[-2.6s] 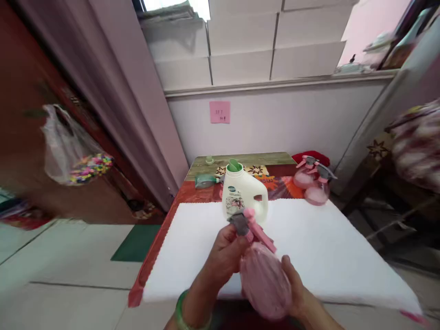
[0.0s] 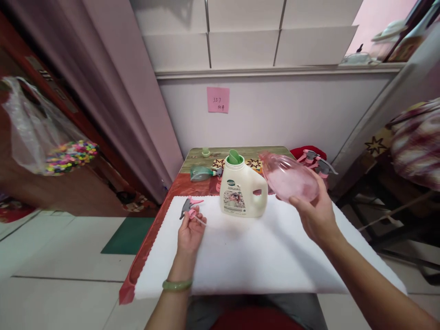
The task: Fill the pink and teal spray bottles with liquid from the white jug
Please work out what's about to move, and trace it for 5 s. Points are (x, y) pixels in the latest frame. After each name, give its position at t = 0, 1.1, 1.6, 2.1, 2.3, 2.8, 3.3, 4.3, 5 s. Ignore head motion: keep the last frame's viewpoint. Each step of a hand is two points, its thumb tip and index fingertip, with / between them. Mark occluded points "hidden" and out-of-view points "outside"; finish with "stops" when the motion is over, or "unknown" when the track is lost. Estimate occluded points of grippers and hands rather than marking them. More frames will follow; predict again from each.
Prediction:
pink translucent spray bottle: hidden (266, 157) (263, 150) (261, 145) (258, 141) (245, 133) (272, 138) (282, 228) (264, 232)
grey and pink spray head: (190, 208) (198, 208) (198, 207) (198, 207) (198, 208) (197, 208) (196, 206) (188, 185) (220, 191)
left hand: (189, 211)/(193, 207) (197, 211)/(200, 210) (196, 211)/(201, 211) (197, 211)/(201, 211) (197, 211)/(201, 211) (196, 210)/(201, 211) (195, 211)/(198, 211) (184, 191)/(191, 186) (220, 199)/(227, 196)

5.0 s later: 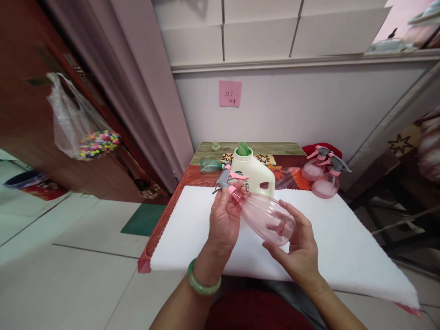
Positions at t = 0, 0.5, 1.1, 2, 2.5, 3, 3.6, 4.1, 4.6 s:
pink translucent spray bottle: (267, 218) (262, 221) (262, 222) (252, 227) (244, 229) (201, 194) (205, 173) (203, 176) (203, 176)
grey and pink spray head: (228, 179) (223, 178) (227, 179) (226, 181) (213, 184) (213, 175) (219, 173) stops
pink translucent spray bottle: (325, 186) (325, 186) (325, 186) (325, 186) (325, 186) (325, 186) (325, 186) (325, 184) (317, 197)
grey and pink spray head: (338, 165) (338, 165) (338, 165) (338, 165) (338, 165) (338, 165) (338, 165) (338, 163) (338, 155)
left hand: (227, 186)/(233, 183) (221, 183)/(229, 180) (228, 187)/(233, 186) (229, 192)/(234, 191) (213, 196)/(220, 192) (210, 200)/(199, 185) (209, 176)/(211, 165) (209, 184)/(197, 172) (221, 185)/(218, 181)
right hand: (263, 240)/(286, 207) (260, 240)/(282, 227) (259, 236)/(273, 232) (266, 230)/(254, 214) (260, 213)/(230, 236) (240, 227)/(236, 234) (317, 203)/(321, 204) (310, 182)/(334, 182) (317, 204)/(322, 186)

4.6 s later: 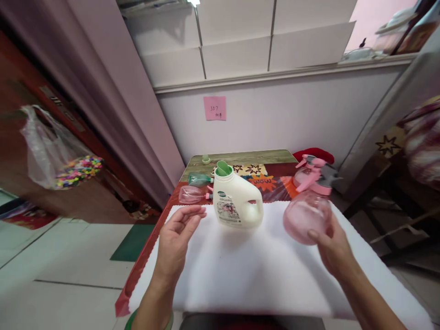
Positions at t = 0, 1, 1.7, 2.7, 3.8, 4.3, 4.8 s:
pink translucent spray bottle: (307, 216) (256, 261) (261, 248) (252, 174) (250, 167) (245, 163) (240, 159)
grey and pink spray head: (320, 174) (228, 220) (151, 192) (184, 222) stops
left hand: (198, 215)/(198, 208) (249, 227)/(238, 218) (150, 198)/(161, 195) (187, 226)/(189, 219) (189, 225)/(193, 219) stops
right hand: (306, 228)/(311, 203) (245, 274)/(264, 231) (251, 263)/(267, 229) (252, 187)/(252, 159) (254, 179)/(245, 151) (252, 173)/(239, 148) (248, 169)/(230, 146)

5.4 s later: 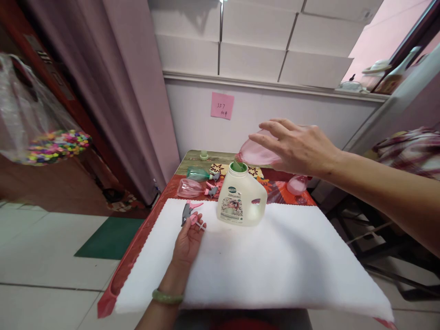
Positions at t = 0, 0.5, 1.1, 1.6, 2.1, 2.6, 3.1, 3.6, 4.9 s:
pink translucent spray bottle: (259, 151) (259, 150) (258, 151) (257, 140) (258, 141) (259, 142) (285, 198) (288, 217) (273, 216)
grey and pink spray head: (190, 214) (189, 214) (189, 213) (189, 213) (190, 215) (189, 213) (180, 202) (196, 165) (238, 172)
left hand: (189, 218)/(194, 214) (190, 218)/(193, 214) (189, 219)/(192, 213) (187, 220)/(190, 213) (188, 222)/(189, 213) (189, 224)/(191, 213) (181, 208)/(184, 201) (199, 174)/(199, 175) (246, 183)/(245, 180)
right hand: (267, 158)/(251, 139) (266, 157)/(244, 143) (266, 154)/(246, 145) (266, 142)/(247, 136) (267, 142)/(248, 137) (267, 146)/(253, 136) (297, 197)/(283, 187) (289, 230)/(286, 199) (261, 236)/(281, 202)

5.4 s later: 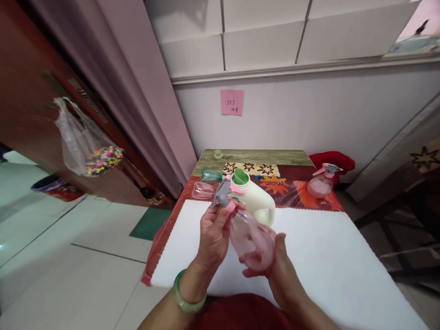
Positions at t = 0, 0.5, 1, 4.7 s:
pink translucent spray bottle: (252, 240) (239, 243) (239, 255) (207, 189)
grey and pink spray head: (225, 194) (214, 192) (208, 200) (223, 187)
left hand: (229, 205)/(232, 202) (215, 209)/(221, 202) (209, 214)/(216, 209) (218, 212)/(214, 199)
right hand: (270, 230)/(253, 225) (263, 225)/(225, 257) (255, 237)/(228, 252) unknown

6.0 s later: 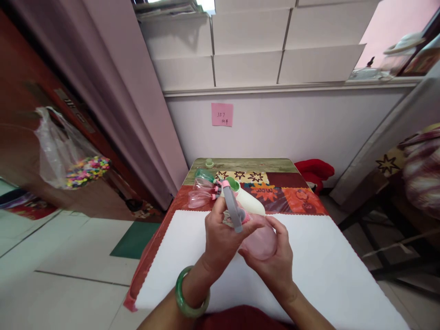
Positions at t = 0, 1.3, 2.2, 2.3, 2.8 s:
pink translucent spray bottle: (259, 238) (268, 232) (264, 195) (262, 194) (261, 193)
grey and pink spray head: (233, 210) (211, 177) (182, 225) stops
left hand: (260, 222)/(240, 213) (224, 186)/(225, 170) (182, 232)/(181, 220) (182, 232)/(182, 220) (183, 232)/(185, 225)
right hand: (243, 246)/(269, 218) (262, 257)/(278, 220) (260, 212)/(273, 184) (259, 210)/(271, 183) (259, 207)/(267, 178)

